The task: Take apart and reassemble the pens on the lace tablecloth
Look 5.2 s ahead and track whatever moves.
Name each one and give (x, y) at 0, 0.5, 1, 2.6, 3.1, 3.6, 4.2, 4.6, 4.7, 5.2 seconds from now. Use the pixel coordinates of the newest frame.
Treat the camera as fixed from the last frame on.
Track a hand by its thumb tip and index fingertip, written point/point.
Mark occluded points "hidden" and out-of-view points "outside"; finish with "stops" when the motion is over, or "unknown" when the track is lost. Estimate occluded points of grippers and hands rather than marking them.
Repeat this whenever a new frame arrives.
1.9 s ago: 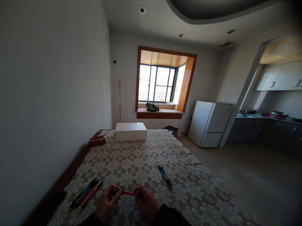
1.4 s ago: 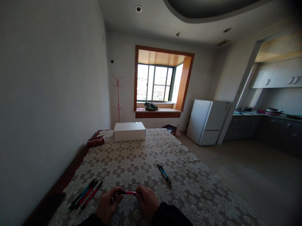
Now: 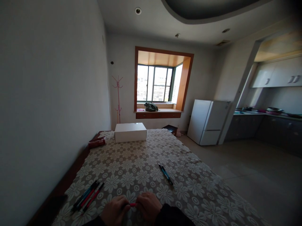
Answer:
left hand: (130, 206)/(129, 211) (132, 209)/(129, 212) (131, 207)/(130, 211) (128, 203)/(127, 209) (127, 204)/(126, 211) (125, 200)/(124, 217) (128, 201)/(127, 206) (128, 204)/(129, 204) (129, 207)/(129, 201) (128, 208)/(127, 204)
right hand: (136, 206)/(137, 208) (136, 206)/(137, 209) (136, 205)/(139, 209) (138, 203)/(137, 202) (136, 208)/(137, 209) (134, 206)/(136, 207) (136, 203)/(136, 203) stops

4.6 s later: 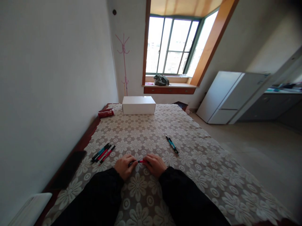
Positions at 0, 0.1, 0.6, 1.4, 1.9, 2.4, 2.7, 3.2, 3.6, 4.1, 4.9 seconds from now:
red pen barrel: (144, 162) (143, 163) (139, 166) (141, 165) (142, 163) (144, 162) (147, 159) (147, 156) (150, 158) stops
left hand: (137, 164)/(137, 163) (137, 165)/(137, 161) (137, 166)/(136, 163) (137, 166)/(136, 163) (135, 164)/(136, 160) (131, 161)/(132, 160) (129, 160)/(131, 159) (132, 162)/(133, 161) (134, 164)/(135, 163) (130, 161)/(132, 160) (135, 164)/(135, 162)
right hand: (143, 164)/(143, 163) (143, 164)/(142, 163) (143, 165)/(142, 164) (143, 165)/(142, 164) (144, 163)/(143, 162) (146, 160)/(144, 159) (150, 157)/(147, 156) (149, 158)/(145, 155) (145, 163)/(145, 164) (148, 160)/(147, 161) (146, 162)/(146, 162)

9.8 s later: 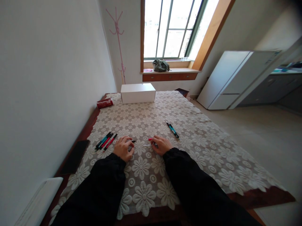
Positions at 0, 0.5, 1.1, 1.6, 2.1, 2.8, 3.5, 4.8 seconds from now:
left hand: (133, 149)/(133, 148) (130, 145)/(132, 141) (131, 144)/(132, 141) (133, 148)/(134, 147) (135, 148)/(136, 147) (136, 148)/(137, 147) (139, 149)/(139, 150) (132, 145)/(133, 143)
right hand: (153, 146)/(152, 145) (154, 140)/(152, 141) (153, 142)/(151, 142) (152, 145)/(151, 145) (150, 145)/(149, 147) (149, 146)/(148, 147) (146, 148)/(144, 149) (151, 143)/(148, 142)

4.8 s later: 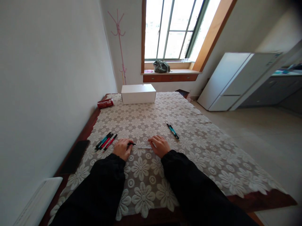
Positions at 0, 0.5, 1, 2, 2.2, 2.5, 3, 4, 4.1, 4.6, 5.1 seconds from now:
black pen grip section: (131, 144) (132, 145) (133, 145) (134, 145) (134, 145) (135, 146) (135, 147) (137, 148) stops
left hand: (131, 145)/(133, 144) (131, 147)/(135, 145) (132, 147)/(135, 146) (133, 147)/(136, 145) (133, 147)/(136, 145) (133, 148)/(137, 146) (134, 148)/(138, 147) (137, 150)/(138, 148) stops
right hand: (150, 144)/(148, 142) (150, 145)/(149, 144) (148, 147)/(147, 147) (148, 146)/(148, 147) (148, 146)/(147, 147) (148, 146)/(148, 147) (148, 147)/(147, 148) (145, 151)/(143, 150) (146, 151)/(142, 148) (148, 147)/(146, 146) (147, 148)/(145, 148)

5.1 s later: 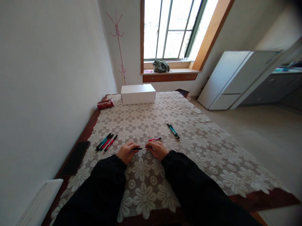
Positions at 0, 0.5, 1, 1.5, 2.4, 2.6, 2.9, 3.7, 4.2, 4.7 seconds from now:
red pen barrel: (155, 139) (155, 139) (152, 139) (150, 143) (146, 149) stops
right hand: (147, 149)/(145, 148) (146, 149)/(144, 149) (151, 143)/(148, 141) (151, 144)/(150, 143) (144, 151)/(144, 150) stops

